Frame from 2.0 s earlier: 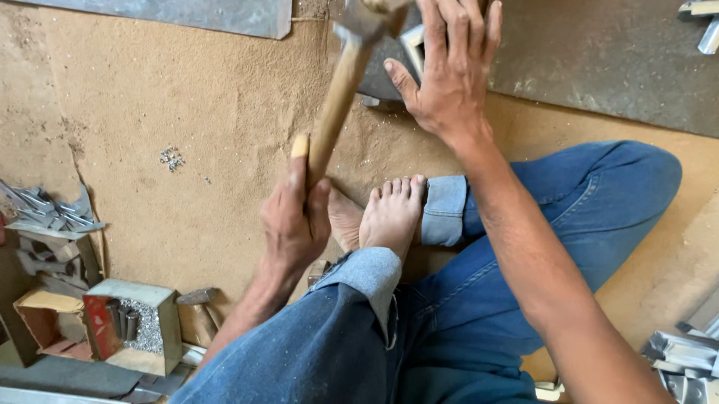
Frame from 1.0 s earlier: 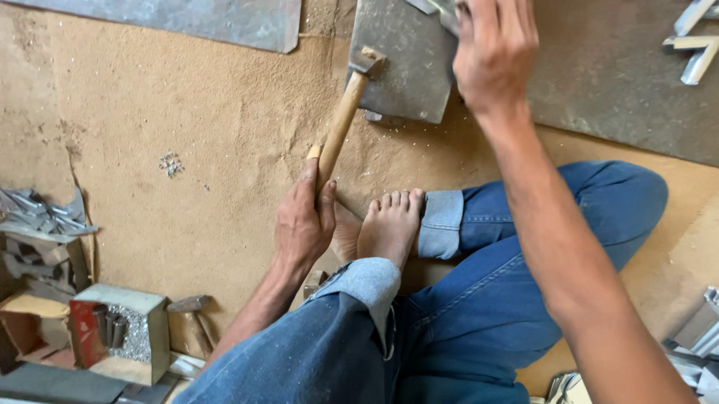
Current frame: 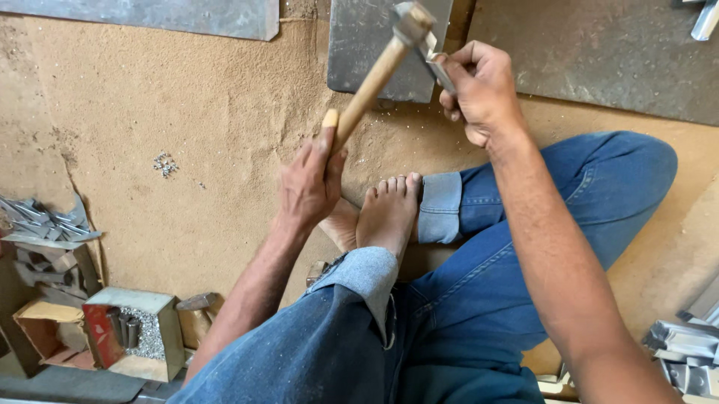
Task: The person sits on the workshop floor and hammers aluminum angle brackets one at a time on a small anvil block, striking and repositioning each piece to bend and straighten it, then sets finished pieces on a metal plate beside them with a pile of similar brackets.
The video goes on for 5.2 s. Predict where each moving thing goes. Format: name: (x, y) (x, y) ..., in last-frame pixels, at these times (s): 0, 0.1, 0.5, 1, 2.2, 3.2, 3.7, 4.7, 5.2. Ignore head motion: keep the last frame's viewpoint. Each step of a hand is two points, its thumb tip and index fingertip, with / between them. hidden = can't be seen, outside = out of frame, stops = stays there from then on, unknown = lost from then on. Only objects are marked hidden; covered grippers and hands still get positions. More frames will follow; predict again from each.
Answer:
wooden-handled hammer: (368, 90) (379, 102) (371, 96) (336, 97) (376, 97) (333, 231) (333, 231) (350, 121) (328, 110)
aluminum angle bracket: (433, 58) (432, 60) (432, 60) (419, 42) (437, 63) (405, 165) (395, 109) (415, 79) outside
left hand: (340, 155)/(331, 126) (344, 161)/(333, 133) (339, 159)/(325, 128) (322, 172)/(302, 143) (344, 163)/(331, 133) (394, 174)/(373, 158) (393, 122)/(407, 121) (309, 218)/(286, 189) (314, 191)/(292, 159)
right hand: (440, 56)/(448, 69) (438, 58)/(447, 71) (435, 58)/(446, 69) (446, 47)/(433, 28) (437, 77)/(445, 64) (424, 131)/(429, 158) (377, 152)/(395, 71) (390, 88)/(433, 34) (493, 4)/outside

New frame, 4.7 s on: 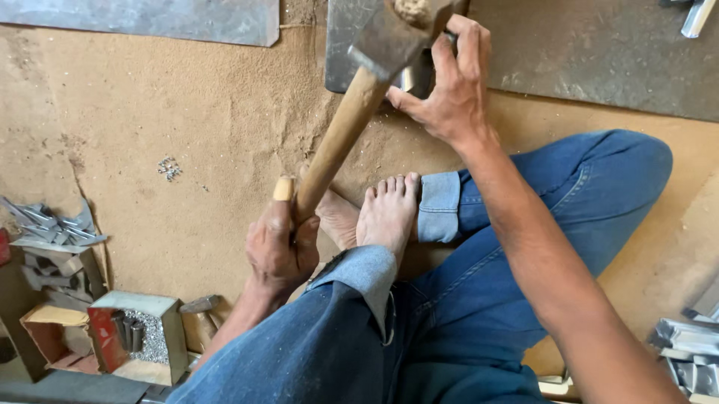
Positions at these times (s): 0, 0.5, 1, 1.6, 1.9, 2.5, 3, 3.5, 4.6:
wooden-handled hammer: (348, 121) (327, 112) (333, 115) (366, 94) (357, 95) (358, 100) (334, 107) (354, 107) (372, 98)
aluminum angle bracket: (409, 76) outside stops
left hand: (310, 216)/(287, 188) (314, 192)/(292, 160) (321, 198)/(302, 171) (329, 182)/(315, 150) (324, 173)/(310, 143) (329, 170)/(312, 141) (320, 187)/(303, 163) (325, 195)/(306, 169) (333, 181)/(320, 153)
right hand: (388, 89)/(428, 36) (487, 6)/outside unknown

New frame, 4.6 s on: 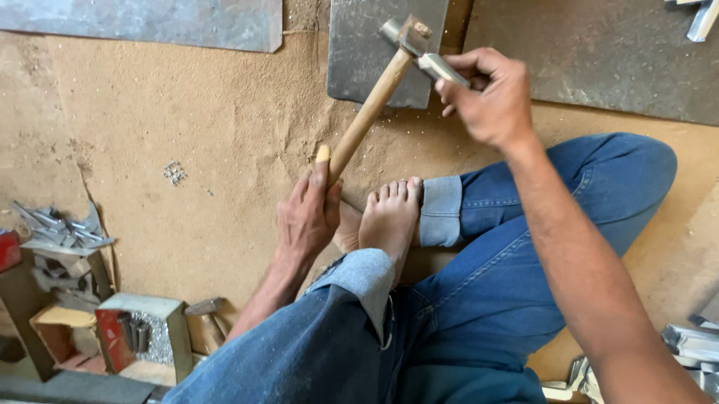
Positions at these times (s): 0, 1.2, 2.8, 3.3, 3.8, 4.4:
wooden-handled hammer: (374, 103) (336, 187) (358, 117) (334, 118) (336, 121) (383, 101)
aluminum angle bracket: (430, 64) (406, 150) (400, 83) (494, 38) outside outside
aluminum angle bracket: hidden hidden hidden hidden outside (430, 56)
left hand: (336, 186)/(322, 158) (401, 166)/(389, 161) (322, 202)/(308, 173) (327, 194)/(306, 161) (325, 196)/(304, 167) (338, 180)/(325, 150)
right hand: (443, 84)/(443, 66) (434, 102)/(414, 143) (378, 101)/(420, 46) unknown

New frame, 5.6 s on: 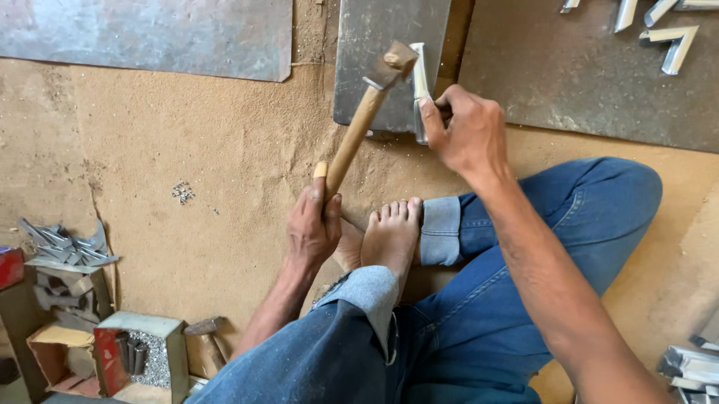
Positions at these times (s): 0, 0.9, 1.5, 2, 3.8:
wooden-handled hammer: (356, 129) (358, 121) (361, 127) (342, 213) (330, 206)
aluminum angle bracket: (421, 94) (421, 85) (424, 90) (399, 148) (418, 113)
left hand: (336, 197)/(322, 174) (332, 195)/(317, 166) (334, 200)/(322, 179) (349, 219)/(329, 192) (341, 251)/(328, 214)
right hand: (428, 92)/(439, 100) (437, 107)/(438, 95) (433, 103)/(437, 94) (438, 138)/(422, 149) (413, 143)/(407, 87)

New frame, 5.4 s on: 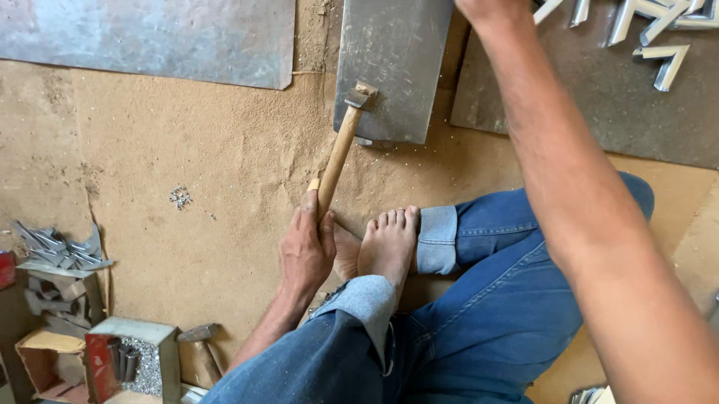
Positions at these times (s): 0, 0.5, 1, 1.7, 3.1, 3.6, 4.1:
wooden-handled hammer: (340, 151) (337, 152) (376, 158) (369, 126) (355, 128) (369, 141) (345, 220)
aluminum angle bracket: hidden (411, 76) (412, 96) (425, 99) (424, 102) (427, 103) (399, 152)
left hand: (330, 215)/(311, 188) (325, 218)/(306, 189) (338, 222)/(322, 193) (339, 194)/(326, 165) (333, 198)/(316, 170) (338, 207)/(327, 183) (353, 234)/(336, 212)

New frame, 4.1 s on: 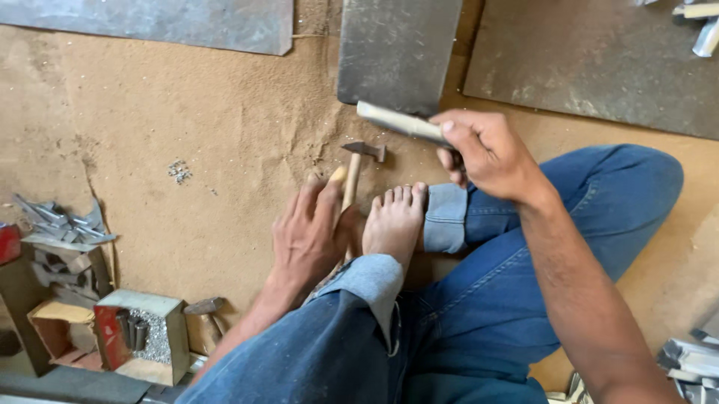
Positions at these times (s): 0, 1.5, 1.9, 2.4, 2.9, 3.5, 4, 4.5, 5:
wooden-handled hammer: (349, 196) (335, 206) (357, 141) (343, 125) (346, 127) (360, 135) (349, 98) (353, 107) (353, 124)
aluminum angle bracket: (407, 125) (429, 92) hidden hidden hidden hidden hidden hidden hidden
aluminum angle bracket: hidden hidden hidden hidden outside (430, 73) (427, 67) (429, 66) (427, 56)
left hand: (357, 211)/(340, 188) (331, 264)/(319, 240) (326, 206)/(309, 175) (329, 201)/(310, 171) (329, 201)/(312, 170) (330, 215)/(311, 185) (325, 177)/(308, 147) (330, 180)/(317, 153) (331, 200)/(314, 169)
right hand: (446, 124)/(427, 133) (416, 121)/(419, 70) (389, 111)/(431, 56) unknown

